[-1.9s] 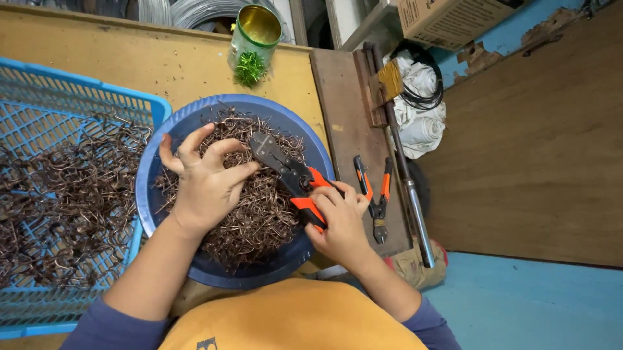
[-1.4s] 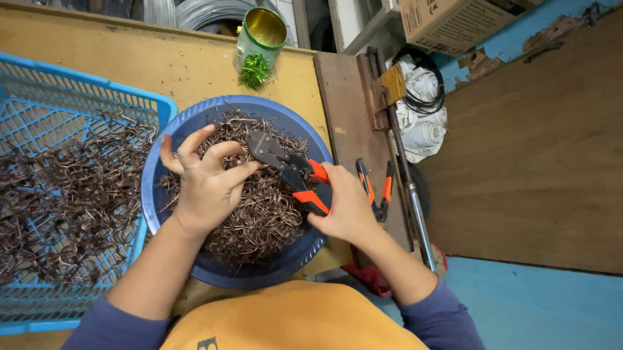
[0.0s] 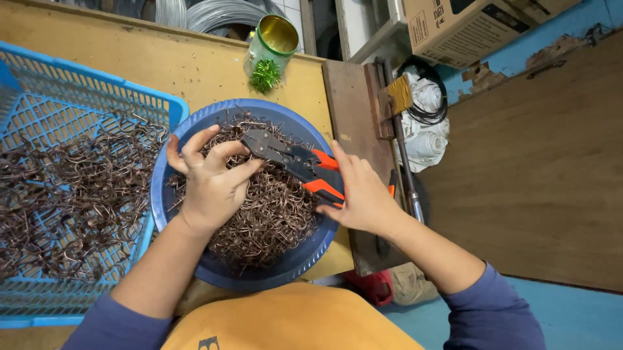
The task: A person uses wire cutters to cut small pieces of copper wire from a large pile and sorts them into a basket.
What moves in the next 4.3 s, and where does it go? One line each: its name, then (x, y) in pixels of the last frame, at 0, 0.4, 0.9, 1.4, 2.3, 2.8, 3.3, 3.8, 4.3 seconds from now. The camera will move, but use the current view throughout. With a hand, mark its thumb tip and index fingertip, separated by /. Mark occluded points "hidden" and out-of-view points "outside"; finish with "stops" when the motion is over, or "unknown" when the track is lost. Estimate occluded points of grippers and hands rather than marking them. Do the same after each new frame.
large orange-and-black wire cutters: (299, 164) (300, 163) (299, 168) (340, 159) (289, 183) stops
small bent copper wire piece: hidden hidden hidden hidden hidden hidden (74, 127) (171, 134) (114, 132)
left hand: (253, 161)/(259, 169) (249, 161)/(259, 170) (255, 163)/(258, 171) (274, 187)/(280, 149) (123, 144)/(101, 122) (126, 118)/(126, 111) (78, 132)/(80, 124) (182, 139)/(176, 130) (107, 129)/(112, 122)
right hand: (321, 213)/(333, 140) (334, 195)/(340, 162) (334, 202)/(345, 190) (320, 204)/(322, 190) (293, 216)/(313, 183) (295, 215)/(314, 184) (293, 217)/(320, 185) (298, 212)/(327, 189) (292, 213)/(310, 203)

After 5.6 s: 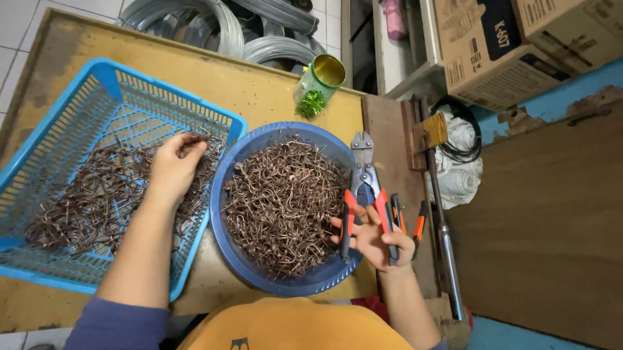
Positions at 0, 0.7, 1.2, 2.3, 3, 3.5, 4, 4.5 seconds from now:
large orange-and-black wire cutters: (365, 190) (353, 210) (340, 211) (326, 216) (339, 210) (336, 210) (348, 206) (346, 188)
small bent copper wire piece: (203, 141) (276, 150) (290, 139) (289, 157) (282, 180) (258, 199) (300, 150) (310, 154)
left hand: (205, 143)/(202, 137) (275, 158)/(283, 143) (287, 141)/(290, 135) (287, 151)/(292, 151) (278, 179)/(293, 176) (254, 203)/(252, 205) (295, 165)/(294, 165) (311, 165)/(316, 166)
right hand: (383, 242)/(380, 225) (353, 260)/(340, 225) (349, 258)/(337, 236) (344, 268)/(327, 244) (341, 259)/(345, 240) (355, 259)/(349, 245) (358, 253)/(352, 235) (345, 228)/(341, 205)

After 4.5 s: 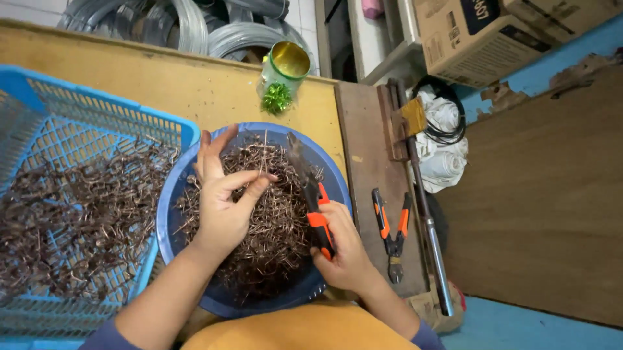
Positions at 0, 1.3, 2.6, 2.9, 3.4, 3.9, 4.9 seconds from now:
large orange-and-black wire cutters: (312, 197) (291, 186) (294, 180) (292, 176) (298, 177) (299, 180) (343, 205)
small bent copper wire piece: (265, 163) (243, 159) (240, 161) (235, 158) (245, 168) (245, 167) hidden
left hand: (267, 177)/(275, 176) (237, 173)/(247, 181) (238, 174)/(250, 184) (233, 169)/(245, 178) (247, 178)/(258, 187) (247, 178)/(257, 187) (296, 230)/(270, 207)
right hand: (314, 243)/(309, 217) (296, 225)/(318, 181) (309, 224)/(320, 177) (316, 220)/(325, 166) (317, 208)/(324, 175) (319, 206)/(324, 190) (316, 236)/(332, 215)

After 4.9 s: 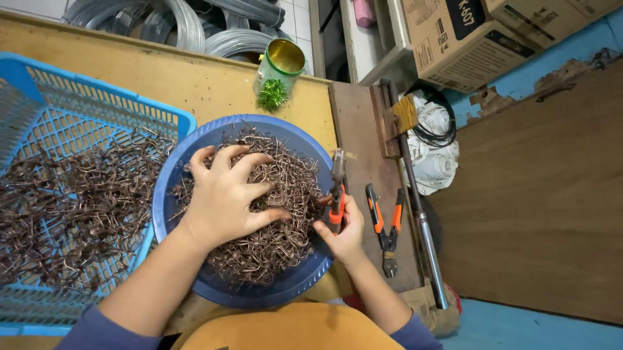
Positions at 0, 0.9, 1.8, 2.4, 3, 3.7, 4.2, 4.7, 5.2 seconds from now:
large orange-and-black wire cutters: (337, 192) (299, 191) (295, 193) stops
small bent copper wire piece: hidden hidden hidden hidden hidden hidden (111, 183) (108, 163) (115, 142)
left hand: (292, 211)/(265, 191) (78, 144)/(67, 124) (129, 161)/(137, 142) (135, 139)/(145, 129) (162, 155)/(151, 150) (162, 156)/(159, 138) (119, 188)/(104, 194) (111, 166)/(103, 179) (127, 144)/(109, 153)
right hand: (311, 223)/(327, 204) (292, 223)/(309, 202) (291, 226)/(311, 205) stops

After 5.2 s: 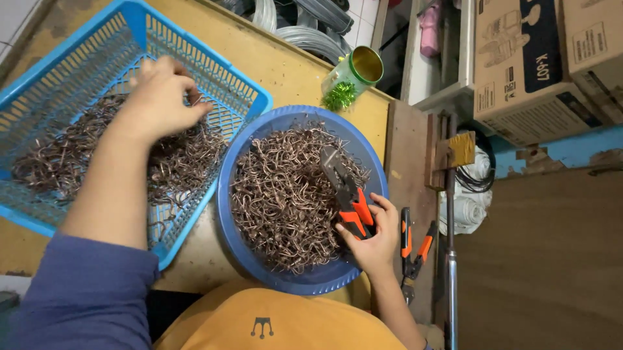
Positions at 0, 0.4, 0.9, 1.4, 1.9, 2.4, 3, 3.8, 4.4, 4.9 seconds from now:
large orange-and-black wire cutters: (348, 194) (347, 196) (345, 196) (355, 186) (348, 180) (397, 174) (387, 193) (354, 194) stops
small bent copper wire piece: (202, 102) (220, 96) (248, 114) (301, 111) (289, 143) (282, 125) (273, 128) (336, 140) (337, 146) (333, 149)
left hand: (213, 107)/(193, 110) (215, 93)/(234, 81) (244, 116)/(252, 108) (300, 128)/(300, 127) (292, 151)/(288, 132) (282, 136)/(278, 121) (272, 139)/(264, 136) (337, 155)/(338, 152) (337, 164)/(334, 163) (337, 160)/(332, 164)
right hand: (338, 224)/(359, 208) (337, 224)/(363, 210) (338, 224)/(365, 210) (345, 220)/(369, 207) (357, 223)/(364, 212) (401, 218)/(394, 203) (381, 246)/(380, 200) (347, 240)/(343, 224) (345, 240)/(341, 221) (347, 235)/(354, 223)

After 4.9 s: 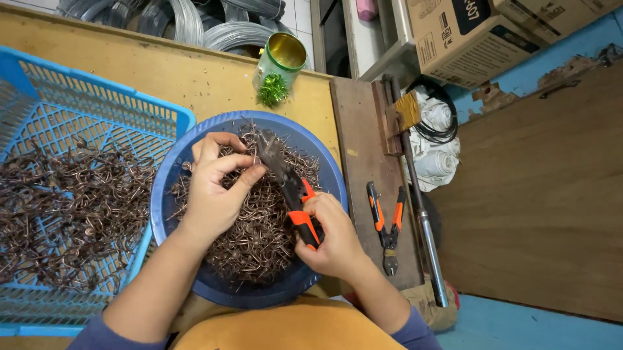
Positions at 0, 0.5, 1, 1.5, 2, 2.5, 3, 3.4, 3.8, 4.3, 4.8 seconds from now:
large orange-and-black wire cutters: (293, 192) (295, 191) (292, 189) (289, 186) (289, 184) (291, 182) (292, 179) (290, 180) (290, 179) (290, 181) (350, 166)
small bent copper wire piece: (256, 156) (258, 160) (253, 160) (248, 156) (247, 155) (248, 154) (250, 155) (248, 151) (250, 153) (249, 153) (245, 149)
left hand: (263, 167)/(261, 171) (265, 169)/(259, 177) (258, 169)/(256, 177) (258, 165)/(250, 176) (256, 163)/(252, 171) (256, 163)/(251, 168) (256, 163)/(254, 167) (256, 161)/(252, 166) (259, 162)/(253, 168) (257, 158)/(250, 166) (251, 155)/(247, 163)
right hand: (301, 235)/(304, 222) (307, 238)/(305, 221) (302, 236)/(318, 170) (292, 242)/(296, 170) (300, 238)/(298, 178) (293, 256)/(307, 165) (305, 229)/(303, 189) (286, 235)/(299, 176) (308, 227)/(307, 204) (309, 224)/(309, 215) (321, 213)/(323, 192)

